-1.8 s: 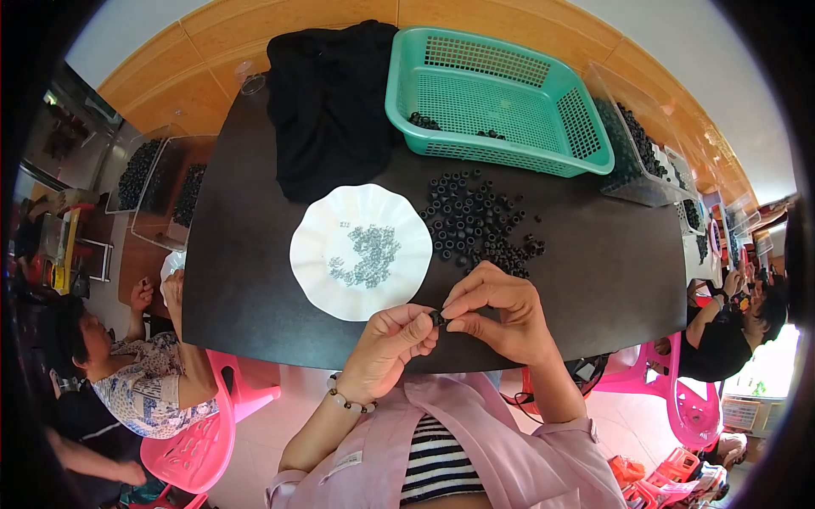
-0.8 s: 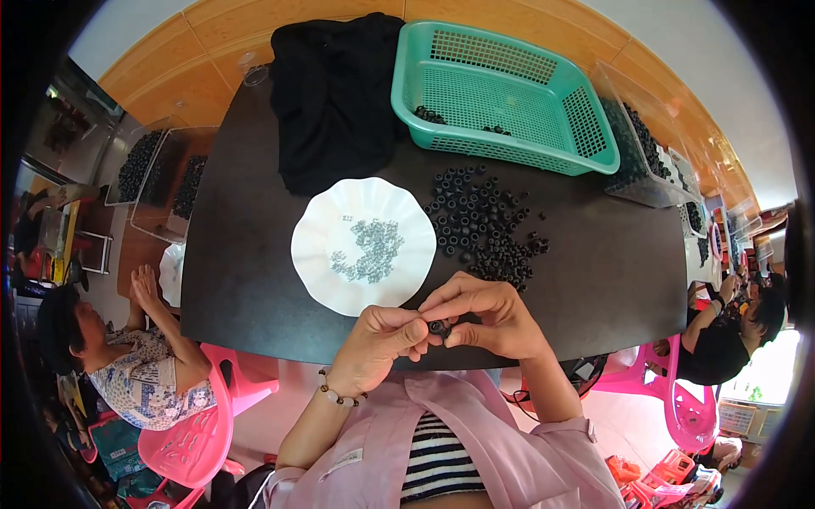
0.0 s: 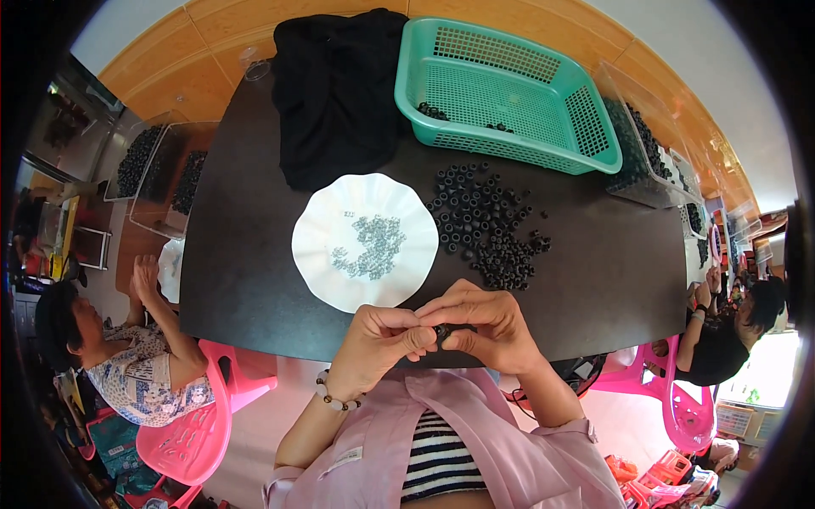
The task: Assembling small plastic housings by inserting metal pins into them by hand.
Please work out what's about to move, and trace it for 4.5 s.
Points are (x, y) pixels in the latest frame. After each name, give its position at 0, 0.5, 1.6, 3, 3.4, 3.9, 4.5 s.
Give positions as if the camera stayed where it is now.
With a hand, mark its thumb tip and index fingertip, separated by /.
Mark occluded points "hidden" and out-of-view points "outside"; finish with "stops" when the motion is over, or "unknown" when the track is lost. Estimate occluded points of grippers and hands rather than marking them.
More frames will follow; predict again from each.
left hand: (434, 330)/(434, 337) (437, 332)/(438, 340) (437, 320)/(443, 322) (429, 327)/(424, 338) (415, 301)/(434, 313) unknown
right hand: (443, 351)/(427, 321) (440, 348)/(428, 320) (455, 336)/(453, 301) (447, 341)/(436, 321) (576, 215)/(580, 193) (651, 154)/(654, 152) (557, 240)/(552, 228)

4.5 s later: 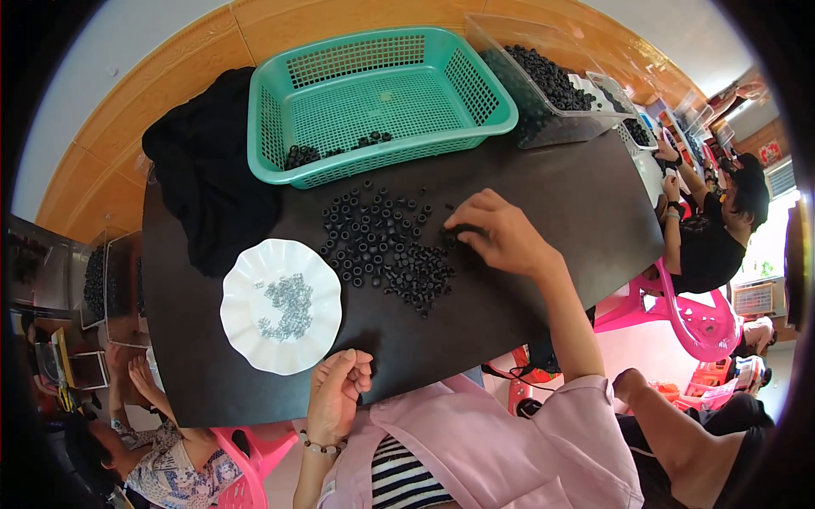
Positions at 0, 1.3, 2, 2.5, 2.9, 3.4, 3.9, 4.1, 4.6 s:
black plastic housing: hidden hidden (409, 316) (402, 331) (374, 334) (366, 335) stops
left hand: (348, 353)/(366, 358) (371, 338)/(392, 343) (387, 318)/(412, 316) (388, 330)/(412, 323) (361, 335)/(381, 332) (353, 334)/(374, 332) unknown
right hand: (470, 229)/(458, 219) (448, 245)/(437, 236) (419, 320)/(409, 308) (409, 339)/(398, 322) (469, 227)/(463, 192) (422, 258)/(434, 211) (457, 221)/(444, 211) (461, 220)/(455, 211) (395, 289)/(385, 279)

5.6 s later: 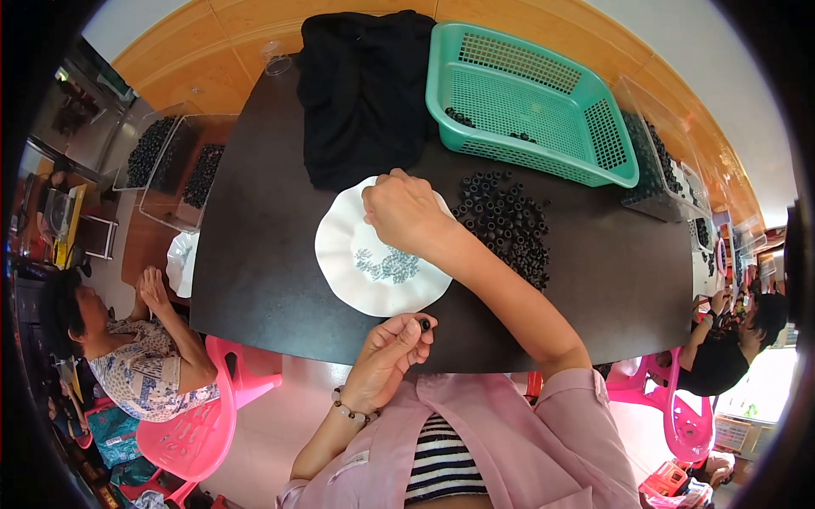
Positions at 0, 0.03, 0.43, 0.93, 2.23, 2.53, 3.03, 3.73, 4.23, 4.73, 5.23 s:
black plastic housing: (424, 324) (423, 322) (444, 309) (475, 318) (473, 317) (467, 314) (474, 312) (502, 319) (496, 318) (499, 327) (503, 341)
small metal spring: hidden hidden (451, 293) (481, 312) hidden hidden hidden hidden hidden hidden hidden
small black pin insert: hidden hidden hidden hidden hidden hidden hidden (521, 318) (508, 322) (507, 326) hidden
left hand: (414, 322)/(432, 324) (413, 320)/(431, 321) (430, 309)/(448, 308) (461, 317)/(479, 314) (467, 315)/(475, 315) (460, 312)/(469, 312) (468, 309)/(475, 310) (491, 318)/(503, 316) (485, 315)/(494, 319) (488, 326)/(493, 323) (495, 337)/(495, 341)
right hand: (373, 217)/(380, 208) (373, 216)/(380, 207) (460, 291)/(456, 289) (489, 320)/(485, 313) (555, 229)/(553, 223) (555, 220)/(555, 213) (550, 242)/(550, 232) (526, 326)/(528, 309) (510, 333)/(515, 317) (507, 339)/(508, 316) (506, 356)/(493, 325)

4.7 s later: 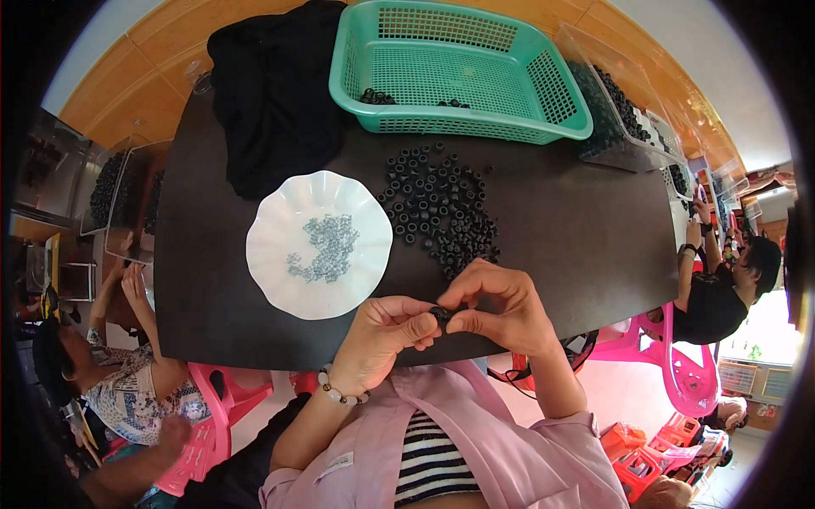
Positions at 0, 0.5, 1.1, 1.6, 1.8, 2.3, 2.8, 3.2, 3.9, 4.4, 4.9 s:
black plastic housing: (439, 316) (446, 331) (454, 343) (448, 319) (449, 306) (450, 309) (450, 306) hidden hidden hidden hidden
left hand: (427, 316)/(435, 311) (437, 326)/(441, 330) (448, 340)/(451, 340) (440, 319)/(444, 321) (438, 309)/(445, 313) (438, 310)/(446, 311) (433, 306)/(447, 310) (410, 308)/(426, 305) (410, 307)/(424, 305) (409, 306)/(425, 304) (413, 299)/(428, 297)
right hand: (449, 328)/(446, 303) (451, 347)/(429, 315) (457, 360)/(441, 327) (446, 325)/(432, 302) (470, 313)/(435, 296) (465, 307)/(437, 291) (460, 309)/(447, 293) (633, 108)/(635, 103) (513, 169)/(514, 154) (475, 181)/(471, 163) (472, 213)/(472, 191)

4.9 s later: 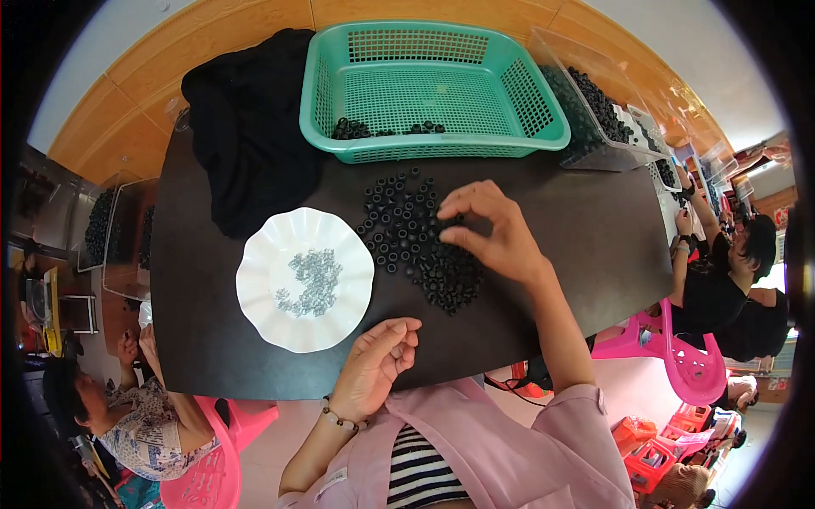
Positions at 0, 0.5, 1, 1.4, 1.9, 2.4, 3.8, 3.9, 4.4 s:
black plastic housing: hidden (430, 322) (423, 333) (422, 339) (411, 339) (375, 353) (342, 337) (361, 335) (397, 336)
small metal spring: hidden hidden hidden hidden hidden hidden (341, 315) (366, 329) (400, 337)
left hand: (400, 327)/(415, 324) (404, 322)/(431, 317) (407, 339)/(423, 318) (406, 338)/(424, 323) (400, 342)/(420, 331) (364, 354)/(380, 354) (331, 342)/(351, 334) (345, 341)/(368, 331) (384, 341)/(401, 328)
right hand: (452, 238)/(451, 216) (434, 340)/(432, 315) (429, 347)/(425, 324) (430, 351)/(422, 331) (432, 340)/(420, 322) (402, 274)/(393, 265) (349, 312)/(339, 308) (373, 329)/(365, 323) (413, 340)/(406, 330)

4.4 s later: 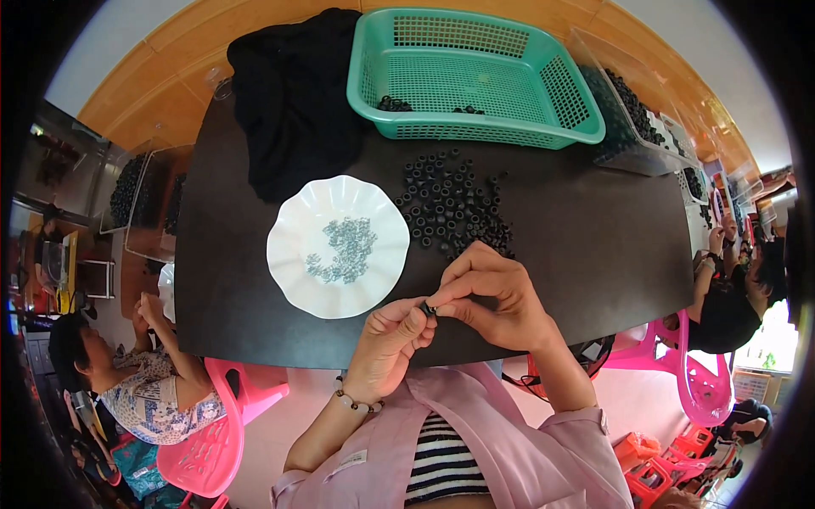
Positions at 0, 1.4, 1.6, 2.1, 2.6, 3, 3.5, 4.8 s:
black plastic housing: (427, 308) (436, 302) (439, 301) (449, 301) (451, 302) (451, 308) (452, 313) hidden
small black pin insert: (503, 176) (501, 173) (504, 171) (500, 261) (481, 294) (466, 309) (460, 313) hidden
left hand: (413, 311)/(430, 301) (427, 301)/(440, 303) (430, 301)/(443, 303) (438, 302)/(456, 300) (441, 303)/(458, 302) (438, 308)/(454, 309) (439, 314)/(454, 309) (457, 362)/(453, 367)
right hand: (443, 311)/(438, 300) (508, 175)/(506, 166) (509, 177)/(508, 170) (502, 262)/(498, 253) (488, 290)/(484, 284) (471, 315)/(476, 304) (464, 318)/(470, 307) (475, 377)/(447, 343)

